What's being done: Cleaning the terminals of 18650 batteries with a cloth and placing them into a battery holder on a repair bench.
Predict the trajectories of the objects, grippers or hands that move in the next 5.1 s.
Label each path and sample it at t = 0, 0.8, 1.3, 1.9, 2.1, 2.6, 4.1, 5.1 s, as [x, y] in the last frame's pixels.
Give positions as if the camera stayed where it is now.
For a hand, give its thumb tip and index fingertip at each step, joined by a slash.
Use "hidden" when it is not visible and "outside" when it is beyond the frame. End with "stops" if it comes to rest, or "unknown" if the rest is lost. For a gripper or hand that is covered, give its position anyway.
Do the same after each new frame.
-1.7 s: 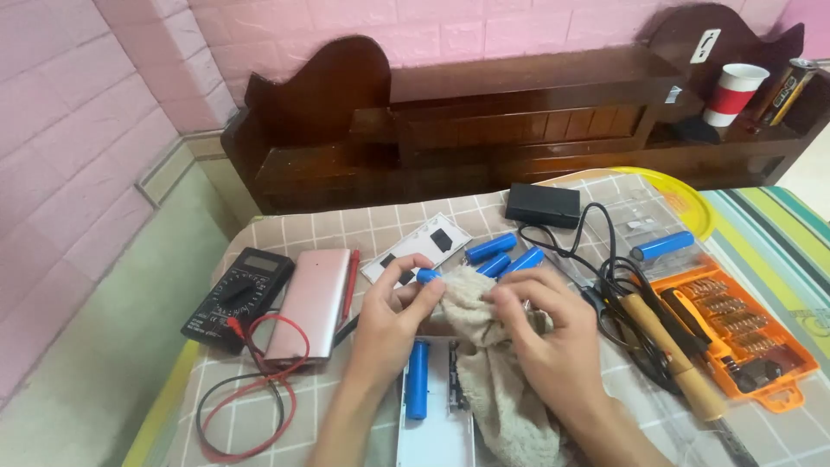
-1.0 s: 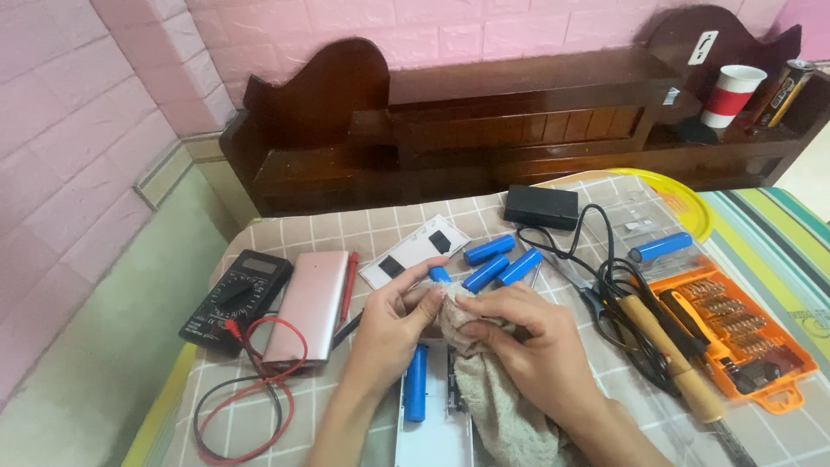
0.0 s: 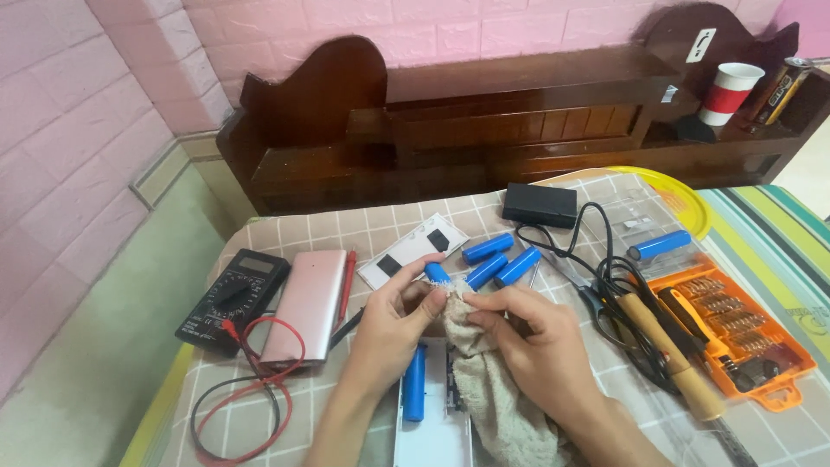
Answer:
blue 18650 battery: [437, 274] [437, 276] [444, 285] [434, 290] [433, 292] hidden hidden hidden
left hand: [448, 290]/[447, 254] [449, 290]/[446, 258] [446, 290]/[453, 274] [464, 298]/[457, 261] [464, 302]/[463, 272] [450, 287]/[471, 292] [455, 315]/[461, 301] [453, 297]/[431, 280]
right hand: [477, 318]/[467, 305] [478, 314]/[465, 301] [482, 316]/[482, 282] [483, 320]/[465, 289] [487, 322]/[468, 287] [479, 319]/[477, 287] [491, 326]/[476, 290] [488, 299]/[487, 272]

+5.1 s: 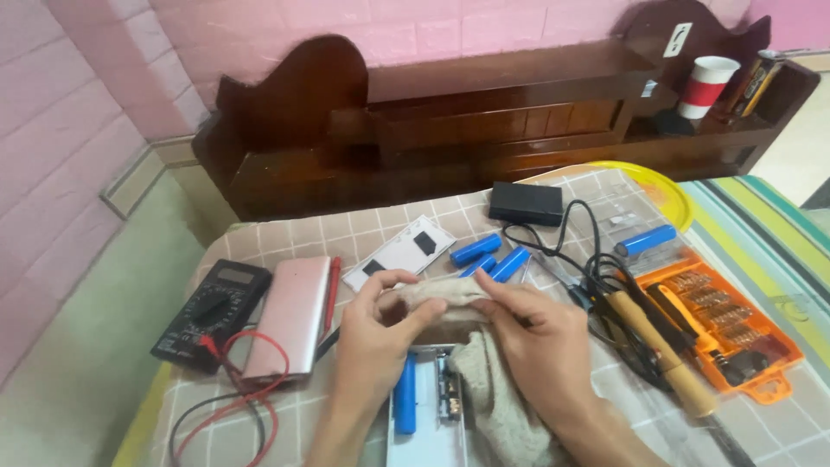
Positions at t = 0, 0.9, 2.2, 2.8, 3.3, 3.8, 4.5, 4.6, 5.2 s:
blue 18650 battery: hidden [445, 299] [442, 306] [420, 312] [419, 305] [445, 321] [432, 301] stops
beige cleaning cloth: [488, 376] [484, 376] [488, 381] [486, 389] [488, 373] [500, 363] [487, 377] [485, 382] [486, 388]
left hand: [445, 304]/[422, 286] [467, 316]/[456, 293] [427, 282]/[434, 331] [404, 269]/[401, 326] [385, 273]/[411, 315] [416, 274]/[412, 333] [414, 274]/[427, 320] [412, 274]/[430, 314] [469, 311]/[457, 268]
right hand: [481, 304]/[478, 276] [476, 307]/[470, 296] [468, 320]/[468, 301] [456, 356]/[456, 341] [484, 304]/[481, 319] [533, 276]/[490, 305] [473, 307]/[457, 285] [468, 316]/[459, 288] [460, 332]/[451, 296]

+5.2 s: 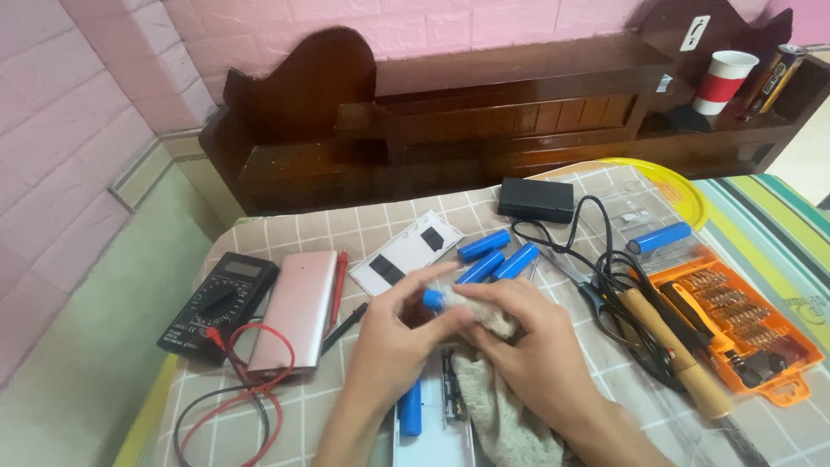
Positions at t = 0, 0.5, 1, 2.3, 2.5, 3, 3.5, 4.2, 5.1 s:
blue 18650 battery: [434, 300] hidden hidden hidden hidden hidden hidden [443, 306] [452, 308]
beige cleaning cloth: [490, 385] [490, 380] [492, 377] [489, 378] [491, 377] [490, 377] [494, 378] [497, 404] [500, 401]
left hand: [474, 307]/[461, 263] [437, 289]/[457, 293] [440, 299]/[434, 312] [453, 317]/[456, 297] [448, 319]/[451, 306] [416, 285]/[431, 290] [452, 295]/[457, 282] [471, 315]/[462, 318] [447, 291]/[463, 306]
right hand: [464, 328]/[455, 292] [467, 318]/[469, 283] [477, 309]/[484, 251] [477, 315]/[471, 270] [471, 315]/[480, 264] [471, 316]/[473, 277] [472, 317]/[469, 288] [468, 330]/[455, 302] [465, 330]/[476, 308]

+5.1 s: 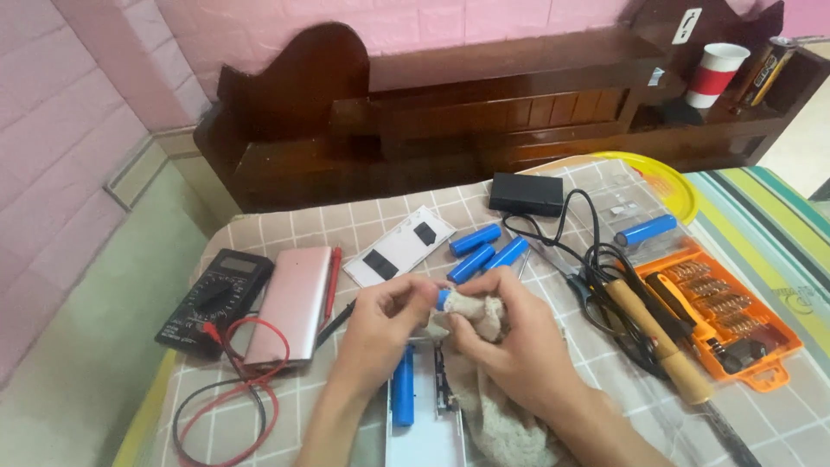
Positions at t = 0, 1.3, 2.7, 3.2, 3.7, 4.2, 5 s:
blue 18650 battery: [442, 300] [433, 284] [427, 297] [449, 276] [435, 283] [450, 288] [441, 291]
beige cleaning cloth: [489, 389] [480, 377] [471, 366] [475, 357] [469, 364] [478, 364] [476, 368]
left hand: [436, 283]/[452, 298] [450, 293]/[455, 276] [452, 313]/[446, 283] [434, 276]/[448, 264] [443, 287]/[451, 272] [438, 284]/[444, 282] [455, 298]/[458, 299]
right hand: [455, 321]/[466, 300] [448, 317]/[456, 292] [454, 314]/[437, 284] [483, 286]/[474, 270] [460, 312]/[452, 284] [496, 312]/[475, 284] [457, 311]/[458, 292]

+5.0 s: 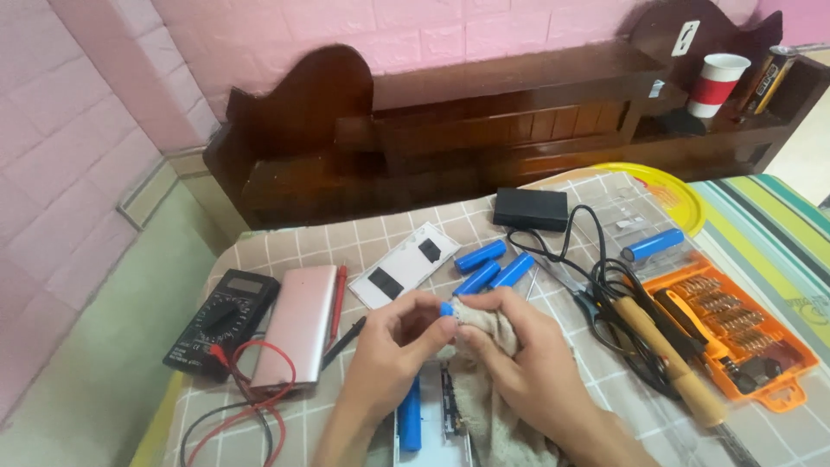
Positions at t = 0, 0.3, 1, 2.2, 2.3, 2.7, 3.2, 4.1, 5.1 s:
blue 18650 battery: [446, 310] [453, 303] [435, 319] [454, 304] [453, 304] [438, 306] [432, 300] [412, 304] hidden
beige cleaning cloth: [482, 389] [484, 388] [485, 391] [501, 375] [498, 376] [491, 385] [493, 382] [489, 382] [487, 395]
left hand: [460, 318]/[463, 318] [455, 313]/[462, 284] [420, 294]/[427, 345] [438, 305]/[445, 289] [443, 305]/[447, 291] [452, 314]/[454, 295] [438, 299]/[441, 292] [437, 297]/[446, 291] [442, 306]/[425, 332]
right hand: [462, 331]/[463, 311] [475, 316]/[479, 316] [462, 330]/[469, 304] [530, 288]/[498, 280] [525, 292]/[495, 274] [505, 300]/[463, 290] [491, 293]/[473, 283] [468, 323]/[489, 301] [468, 337]/[464, 302]

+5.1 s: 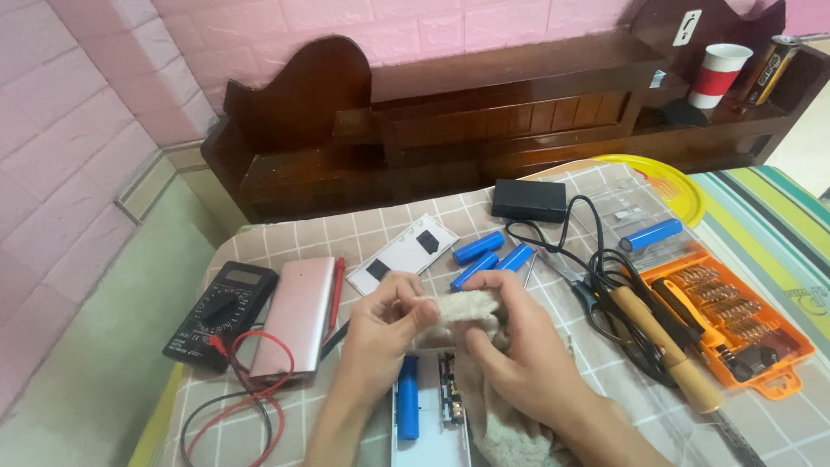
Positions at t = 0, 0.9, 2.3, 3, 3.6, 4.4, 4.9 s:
blue 18650 battery: hidden hidden [450, 302] [452, 297] [429, 321] [427, 284] [431, 310]
left hand: [441, 297]/[423, 323] [463, 315]/[458, 289] [455, 305]/[461, 289] [454, 297]/[464, 300] [424, 289]/[407, 340] [435, 286]/[431, 320] [423, 281]/[419, 328]
right hand: [467, 327]/[462, 293] [454, 321]/[446, 288] [483, 322]/[476, 297] [468, 326]/[475, 309] [467, 320]/[459, 304] [459, 326]/[471, 305] [442, 365]/[465, 338]

